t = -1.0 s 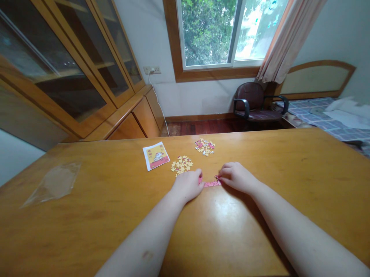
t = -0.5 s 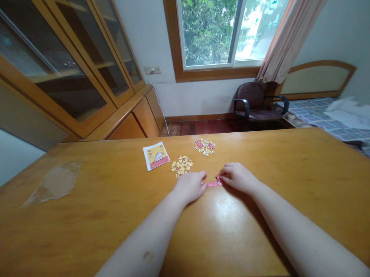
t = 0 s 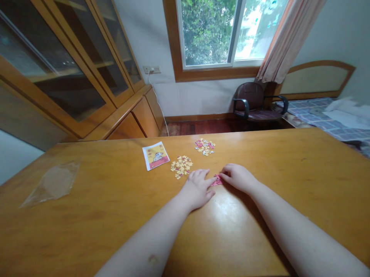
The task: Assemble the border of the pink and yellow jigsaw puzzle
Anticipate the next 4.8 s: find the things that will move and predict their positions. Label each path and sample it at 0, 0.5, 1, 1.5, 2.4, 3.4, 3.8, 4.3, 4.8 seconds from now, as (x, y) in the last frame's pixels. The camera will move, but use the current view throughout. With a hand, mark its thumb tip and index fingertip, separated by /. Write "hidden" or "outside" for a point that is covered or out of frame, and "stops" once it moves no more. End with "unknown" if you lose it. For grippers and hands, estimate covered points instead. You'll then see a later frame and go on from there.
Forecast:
left hand: (214, 193)/(217, 178) (216, 197)/(221, 181) (217, 198)/(220, 183) (214, 186)/(213, 184) (212, 185)/(211, 185) (211, 185)/(210, 186) (212, 186)/(210, 187) (215, 189)/(214, 188) (217, 196)/(216, 192)
right hand: (221, 174)/(222, 177) (220, 173)/(221, 178) (219, 175)/(221, 179) (218, 178)/(222, 180) (218, 179)/(222, 181) (222, 188)/(222, 186) (221, 188)/(221, 186) (219, 183)/(218, 184) (215, 180)/(212, 179)

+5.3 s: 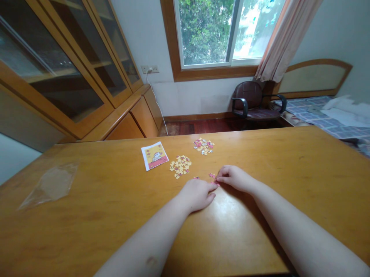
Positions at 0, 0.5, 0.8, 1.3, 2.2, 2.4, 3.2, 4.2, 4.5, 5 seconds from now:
pink puzzle border section: (215, 183) (215, 183) (217, 185) (217, 183) (216, 184) (216, 184) (208, 185) (211, 191) (212, 196) (212, 201)
pink puzzle piece: (212, 175) (212, 175) (212, 175) (215, 173) (215, 176) (215, 177) (215, 178) (219, 184) (220, 187) (220, 192)
left hand: (215, 195)/(218, 188) (215, 194)/(218, 189) (215, 191)/(217, 187) (214, 192)/(217, 186) (214, 192)/(217, 186) (214, 192)/(218, 186) (202, 183)/(199, 177) (202, 193)/(199, 185) (202, 198)/(199, 189) (201, 202)/(199, 193)
right hand: (216, 179)/(217, 182) (215, 179)/(218, 181) (217, 180)/(219, 181) (220, 173)/(214, 174) (218, 175)/(217, 177) (218, 177)/(216, 178) (218, 184)/(217, 176) (225, 192)/(223, 184) (227, 197)/(223, 187) (227, 201)/(223, 191)

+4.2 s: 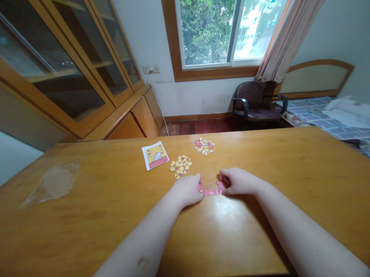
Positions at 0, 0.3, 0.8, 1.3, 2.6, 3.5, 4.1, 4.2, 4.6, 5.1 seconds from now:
pink puzzle border section: (211, 192) (212, 196) (212, 201) stops
pile of yellow puzzle pieces: (181, 165) (181, 165) (181, 165) (181, 165) (186, 162) (197, 171) stops
pink puzzle piece: (219, 184) (220, 188) (220, 192) stops
left hand: (202, 193)/(200, 185) (203, 198)/(200, 189) (202, 202)/(199, 193) (201, 202)/(199, 193) (192, 167)/(188, 156) (188, 161)/(190, 156) (187, 165)/(193, 162) (185, 166)/(192, 163) (181, 162)/(184, 159) (187, 178)/(189, 176)
right hand: (226, 193)/(223, 184) (227, 197)/(223, 187) (228, 202)/(223, 192) (228, 204)/(223, 192) (217, 175)/(221, 177) (216, 172)/(218, 174) stops

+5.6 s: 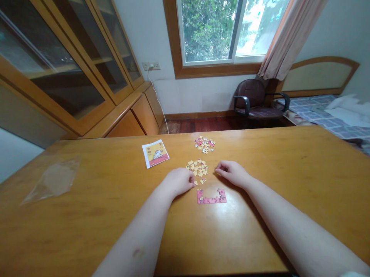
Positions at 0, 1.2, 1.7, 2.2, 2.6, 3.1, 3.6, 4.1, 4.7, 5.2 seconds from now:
left hand: (194, 185)/(192, 185) (196, 177)/(197, 177) (185, 165)/(187, 165) (182, 163)/(185, 163) (181, 164)/(184, 164) (180, 164)/(184, 164) (181, 164)/(185, 164) (183, 164)/(187, 164) (201, 178)/(207, 170) (204, 179)/(208, 170)

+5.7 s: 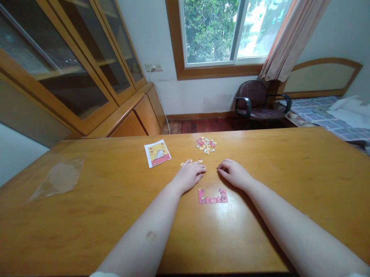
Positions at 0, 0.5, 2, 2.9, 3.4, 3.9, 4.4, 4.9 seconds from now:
pile of yellow puzzle pieces: (194, 163) (185, 164) (189, 166) (193, 171) (194, 170) (190, 170) stops
left hand: (203, 175)/(207, 173) (204, 177)/(205, 163) (200, 173)/(200, 171) (189, 168)/(194, 170) (191, 168)/(196, 168) (186, 167)/(191, 166) (186, 166)/(188, 167) (185, 167)/(191, 167)

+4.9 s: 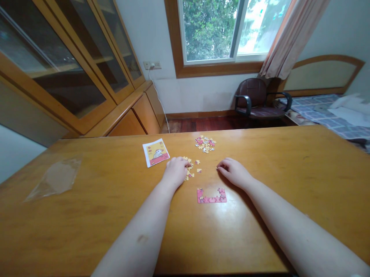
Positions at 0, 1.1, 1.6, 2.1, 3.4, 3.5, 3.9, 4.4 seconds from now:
pile of yellow puzzle pieces: (189, 168) (189, 165) (182, 166) stops
yellow puzzle piece: (199, 170) (200, 171) (210, 172) (211, 170) (216, 172) stops
left hand: (184, 166)/(190, 167) (200, 170)/(200, 165) (209, 182)/(212, 178) (210, 182)/(212, 174) (211, 186)/(215, 177) stops
right hand: (219, 168)/(218, 170) (219, 168)/(218, 170) (220, 165)/(219, 169) (215, 172)/(210, 166) (218, 172)/(219, 172) (218, 172)/(219, 172) (223, 169)/(221, 169) (220, 172)/(218, 168)

